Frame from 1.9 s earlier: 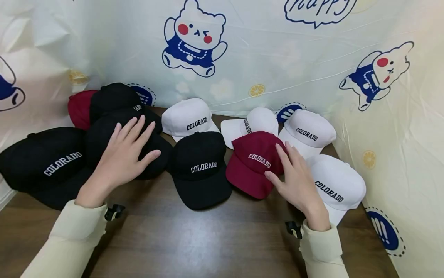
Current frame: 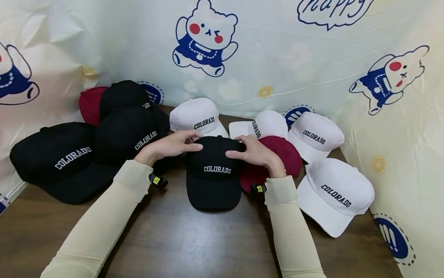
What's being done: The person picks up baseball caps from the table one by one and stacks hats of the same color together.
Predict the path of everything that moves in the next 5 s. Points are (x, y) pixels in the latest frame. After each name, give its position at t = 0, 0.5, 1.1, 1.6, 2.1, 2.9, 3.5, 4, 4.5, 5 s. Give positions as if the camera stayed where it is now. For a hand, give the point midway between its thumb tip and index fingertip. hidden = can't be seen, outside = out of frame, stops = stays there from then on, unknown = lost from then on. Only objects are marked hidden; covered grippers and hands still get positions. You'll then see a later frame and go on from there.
left hand: (196, 144) (202, 143) (198, 137) (198, 142) (197, 141) (196, 138) (162, 110) (115, 103) (99, 117) (102, 127)
right hand: (223, 147) (232, 153) (229, 149) (226, 148) (226, 147) (232, 141) (227, 130) (214, 132) (205, 136) (205, 137)

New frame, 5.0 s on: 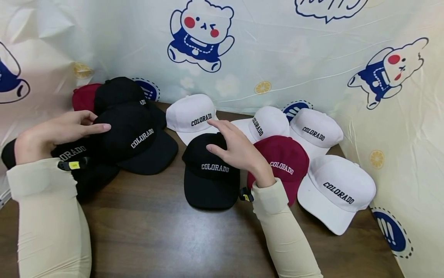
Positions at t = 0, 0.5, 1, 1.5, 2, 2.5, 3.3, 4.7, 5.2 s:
black COLORADO baseball cap: (132, 137) (135, 134) (136, 133) (154, 145) (178, 156) (191, 162) (208, 171) (214, 168) (214, 169)
left hand: (96, 125) (105, 116) (115, 114) (126, 121) (154, 126) (168, 129) (179, 144) (198, 135) (197, 135)
right hand: (201, 134) (200, 135) (201, 133) (200, 127) (202, 128) (208, 140) (222, 149) (234, 149) (231, 147)

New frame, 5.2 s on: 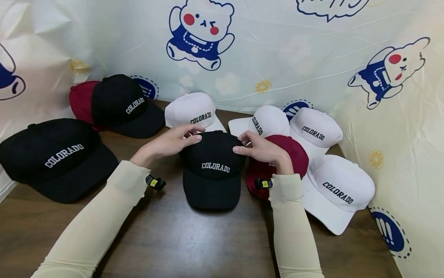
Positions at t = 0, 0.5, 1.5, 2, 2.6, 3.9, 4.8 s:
left hand: (196, 134) (195, 133) (193, 134) (180, 121) (132, 94) (95, 94) (107, 95)
right hand: (231, 146) (231, 147) (230, 143) (230, 137) (227, 128) (193, 138) (193, 138)

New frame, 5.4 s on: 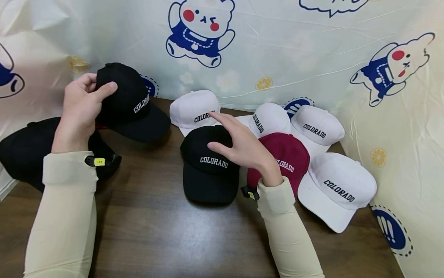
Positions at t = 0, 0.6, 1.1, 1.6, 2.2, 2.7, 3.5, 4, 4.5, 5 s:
black COLORADO baseball cap: (130, 103) (145, 106) (176, 139) (191, 156) (207, 161) (214, 163) stops
left hand: (106, 83) (112, 83) (150, 112) (169, 124) (183, 127) (193, 131) (193, 130) (193, 137) stops
right hand: (202, 129) (215, 119) (214, 119) (214, 134) (224, 139) (231, 142) (230, 142) (231, 144) stops

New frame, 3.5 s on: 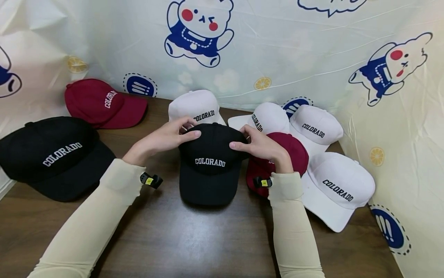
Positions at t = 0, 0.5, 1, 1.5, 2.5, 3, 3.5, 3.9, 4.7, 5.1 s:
left hand: (192, 129) (192, 136) (191, 138) (190, 137) (183, 134) (163, 118) (98, 95) (47, 94) unknown
right hand: (229, 142) (230, 144) (230, 144) (232, 146) (232, 147) (227, 136) (212, 130) (200, 132) (181, 142) (184, 143)

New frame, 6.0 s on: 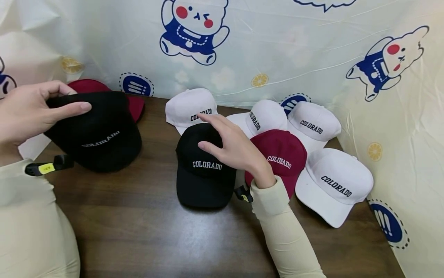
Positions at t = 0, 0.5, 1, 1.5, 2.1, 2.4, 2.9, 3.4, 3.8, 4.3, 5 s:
black COLORADO baseball cap: (96, 131) (133, 144) (160, 158) (174, 161) (190, 167) (198, 163) stops
left hand: (74, 105) (109, 117) (144, 133) (159, 135) (157, 132) (170, 127) (183, 124) stops
right hand: (192, 130) (192, 125) (184, 133) (190, 142) (213, 135) (223, 134) (224, 135) (227, 139) stops

